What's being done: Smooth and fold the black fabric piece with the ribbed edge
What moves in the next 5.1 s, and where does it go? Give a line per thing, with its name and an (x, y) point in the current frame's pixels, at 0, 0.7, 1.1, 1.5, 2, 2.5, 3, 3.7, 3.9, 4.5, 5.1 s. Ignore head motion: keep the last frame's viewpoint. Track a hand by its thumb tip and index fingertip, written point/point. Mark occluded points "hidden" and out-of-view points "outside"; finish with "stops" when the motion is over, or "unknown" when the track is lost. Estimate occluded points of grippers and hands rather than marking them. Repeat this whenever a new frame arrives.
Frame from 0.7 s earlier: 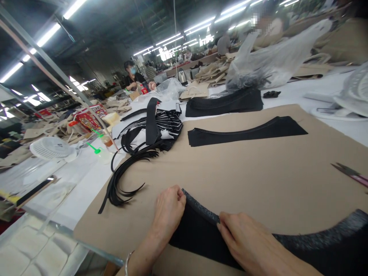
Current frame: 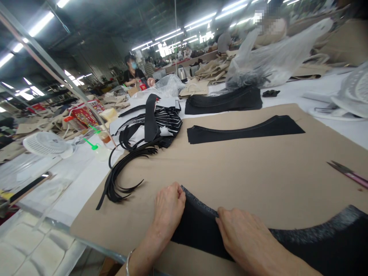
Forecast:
black curved fabric piece with ribbed edge: (273, 249) (274, 248) (273, 250) (271, 246) (274, 248) (274, 250) (258, 251) (257, 253) (256, 253) (252, 248) (249, 245)
thin black strip: (241, 232) (241, 232) (243, 232) (243, 231) (242, 230) (242, 233) (254, 234) (267, 238) (268, 239) (270, 240) (274, 242)
left hand: (179, 194)/(182, 198) (179, 194)/(181, 193) (191, 208)/(201, 212) (196, 223)/(211, 214) (193, 229)/(216, 218) (195, 229)/(218, 220) (231, 254)/(249, 234) (236, 248)/(259, 239) (246, 253)/(260, 239) (272, 263)/(286, 245) (280, 259)/(302, 249)
right hand: (224, 220)/(223, 227) (222, 218)/(222, 225) (222, 217)/(222, 225) (236, 219)/(244, 240) (244, 226)/(248, 240) (243, 227)/(249, 235) (265, 231)/(278, 249) (295, 241)/(303, 255) (294, 240)/(298, 249) (318, 247)/(334, 256) (355, 247)/(355, 254)

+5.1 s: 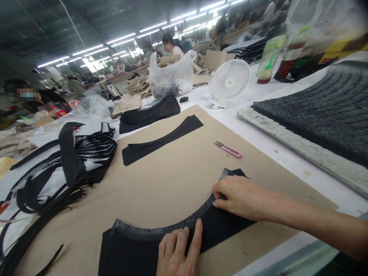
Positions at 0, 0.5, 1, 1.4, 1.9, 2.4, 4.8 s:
black curved fabric piece with ribbed edge: (187, 236) (188, 236) (189, 237) (189, 233) (188, 233) (188, 232) (179, 247)
thin black strip: (183, 228) (183, 228) (182, 229) (183, 229) (182, 230) (183, 230) (191, 219)
left hand: (188, 241)/(198, 222) (190, 237)/(201, 221) (209, 227)/(216, 207) (217, 221)/(218, 204) (220, 221)/(219, 202) (220, 220)/(218, 202) (107, 238)/(117, 218)
right hand: (219, 200)/(222, 204) (218, 202)/(223, 202) (223, 197)/(226, 194) (228, 183)/(228, 182) (227, 182)/(228, 181) (229, 181)/(235, 183) (181, 213)/(175, 203)

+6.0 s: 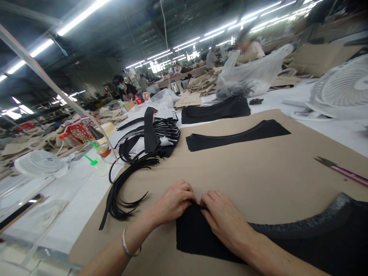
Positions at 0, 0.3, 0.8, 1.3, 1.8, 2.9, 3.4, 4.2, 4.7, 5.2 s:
black curved fabric piece with ribbed edge: (270, 245) (271, 245) (268, 245) (265, 243) (258, 242) (239, 243) (240, 244) (250, 237) (246, 235) (246, 233)
left hand: (189, 201)/(198, 205) (190, 201)/(198, 204) (187, 205)/(195, 204) (180, 204)/(190, 203) (181, 212)/(190, 204) (182, 216)/(188, 205) (182, 215)/(188, 204) (184, 196)/(190, 198) (184, 197)/(188, 200) (184, 193)/(188, 199)
right hand: (207, 209)/(202, 209) (206, 210)/(201, 212) (210, 214)/(198, 214) (207, 212)/(197, 211) (198, 206)/(191, 202) (191, 192)/(192, 199) (198, 200)/(189, 199) (201, 209)/(188, 199) stops

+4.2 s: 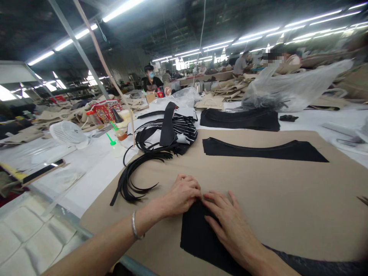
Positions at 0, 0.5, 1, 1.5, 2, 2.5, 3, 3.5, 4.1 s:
black curved fabric piece with ribbed edge: (267, 262) (263, 258) (263, 256) (262, 257) (265, 256) (265, 257) (267, 258) (269, 258) (287, 275)
left hand: (196, 197)/(202, 201) (196, 198)/(199, 202) (197, 195)/(199, 201) (194, 197)/(197, 202) (195, 201)/(195, 202) (192, 201)/(195, 203) (188, 203)/(201, 201) (181, 200)/(194, 198) (188, 211)/(203, 205)
right hand: (212, 215)/(199, 201) (212, 215)/(199, 204) (211, 217)/(199, 202) (211, 218)/(200, 203) (207, 215)/(200, 204) (210, 223)/(196, 211) (210, 225)/(197, 210) (212, 230)/(200, 210) (218, 221)/(211, 205)

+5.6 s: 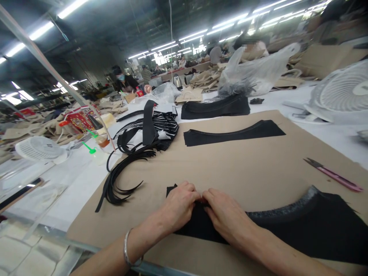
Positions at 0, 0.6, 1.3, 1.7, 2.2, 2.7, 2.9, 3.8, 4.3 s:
left hand: (193, 199)/(203, 204) (194, 208)/(202, 205) (187, 209)/(198, 204) (194, 212)/(204, 207) (193, 211)/(199, 206) (202, 215)/(211, 216) (204, 215)/(214, 215) (206, 210)/(216, 215) (211, 222)/(217, 216)
right hand: (210, 206)/(204, 206) (210, 210)/(205, 211) (212, 212)/(207, 208) (215, 218)/(214, 210) (215, 215)/(212, 209) (223, 218)/(222, 217) (225, 218)/(223, 218) (229, 218)/(222, 218) (231, 221)/(221, 224)

